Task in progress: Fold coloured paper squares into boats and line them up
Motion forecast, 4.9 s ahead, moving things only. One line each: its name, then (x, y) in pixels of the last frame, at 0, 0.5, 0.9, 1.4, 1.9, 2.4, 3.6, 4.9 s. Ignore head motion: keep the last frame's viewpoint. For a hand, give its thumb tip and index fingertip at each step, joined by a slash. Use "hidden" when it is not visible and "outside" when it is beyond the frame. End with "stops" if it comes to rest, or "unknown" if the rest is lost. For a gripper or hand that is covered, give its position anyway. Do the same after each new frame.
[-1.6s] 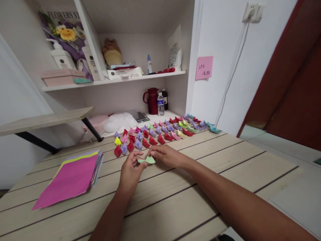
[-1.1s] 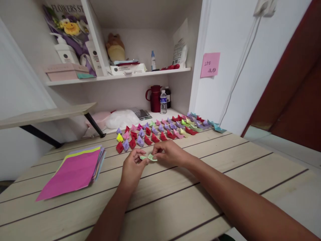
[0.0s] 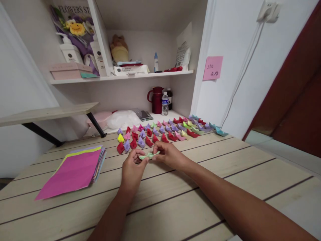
light green paper boat: (149, 156) (150, 154) (150, 156) (149, 154) (147, 156) (148, 155) (166, 221) (176, 215)
left hand: (147, 154)/(145, 154) (146, 157)/(145, 152) (150, 158)/(146, 150) (148, 156)/(146, 158) (149, 155)/(148, 157) (148, 155)/(147, 158) (147, 209)/(146, 219) outside/(167, 220)
right hand: (152, 159)/(156, 156) (149, 160)/(150, 151) (153, 155)/(153, 155) (150, 157)/(150, 151) (151, 152)/(152, 156) (149, 158)/(150, 154) (170, 211)/(174, 215) outside/(166, 237)

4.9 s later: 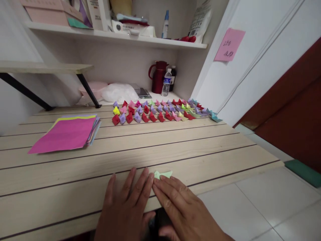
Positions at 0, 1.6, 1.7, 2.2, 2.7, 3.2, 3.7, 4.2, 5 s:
light green paper boat: (161, 175) (173, 157) (164, 136) (146, 132) (145, 129) (144, 128) (151, 128) (145, 128) (145, 131)
left hand: (141, 203)/(153, 179) (147, 164)/(143, 154) (148, 139)/(145, 137) (154, 134)/(147, 132) (150, 130)/(146, 133) (148, 129)/(142, 132) (141, 126)/(141, 127) (143, 125)/(143, 126) (147, 130)/(145, 128)
right hand: (157, 236)/(152, 189) (179, 142)/(179, 148) (169, 125)/(171, 131) (152, 123)/(157, 128) (150, 123)/(153, 127) (151, 126)/(154, 128) (154, 123)/(156, 127) (152, 128)/(150, 128) (150, 134)/(149, 127)

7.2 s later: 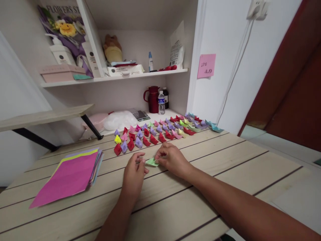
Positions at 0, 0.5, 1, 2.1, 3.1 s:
left hand: (145, 158)/(144, 155) (147, 159)/(146, 157) (146, 158)/(144, 157) (151, 169)/(154, 164) (151, 169)/(149, 158)
right hand: (158, 161)/(156, 161) (155, 166)/(154, 165) (165, 149)/(161, 148) (160, 160)/(162, 163) (157, 163)/(156, 163)

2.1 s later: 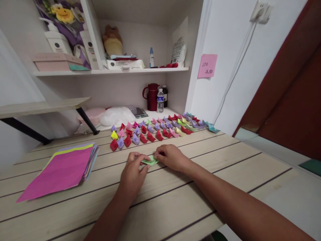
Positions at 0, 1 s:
left hand: (147, 166)/(150, 161) (147, 165)/(146, 154)

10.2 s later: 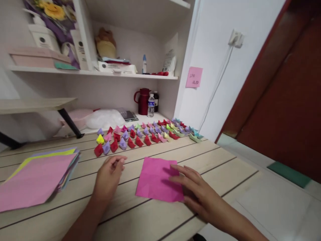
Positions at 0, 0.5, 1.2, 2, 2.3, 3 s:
magenta paper square: (160, 179) (159, 196) (152, 214) (151, 208) (153, 219) (146, 237)
left hand: (124, 158)/(126, 159) (148, 203)/(157, 187) outside/(128, 201) outside/(159, 218) outside/(158, 230) outside
right hand: (181, 198)/(168, 181) (183, 207)/(171, 202) (174, 222)/(166, 195) (167, 213)/(157, 186) outside/(170, 205) (163, 222)/(166, 219)

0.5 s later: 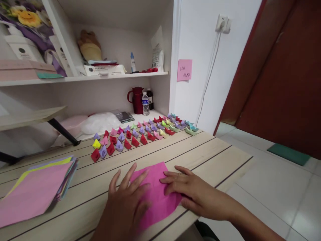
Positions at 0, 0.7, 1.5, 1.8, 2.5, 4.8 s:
magenta paper square: (154, 194) (146, 213) (148, 207) (151, 217) (143, 235) outside
left hand: (146, 202)/(153, 185) outside/(121, 205) outside/(156, 215) outside/(155, 227) outside unknown
right hand: (177, 203)/(166, 199) (168, 218)/(161, 193) (164, 209)/(153, 185) outside/(164, 202) (159, 219)/(162, 216) (167, 207)/(173, 208)

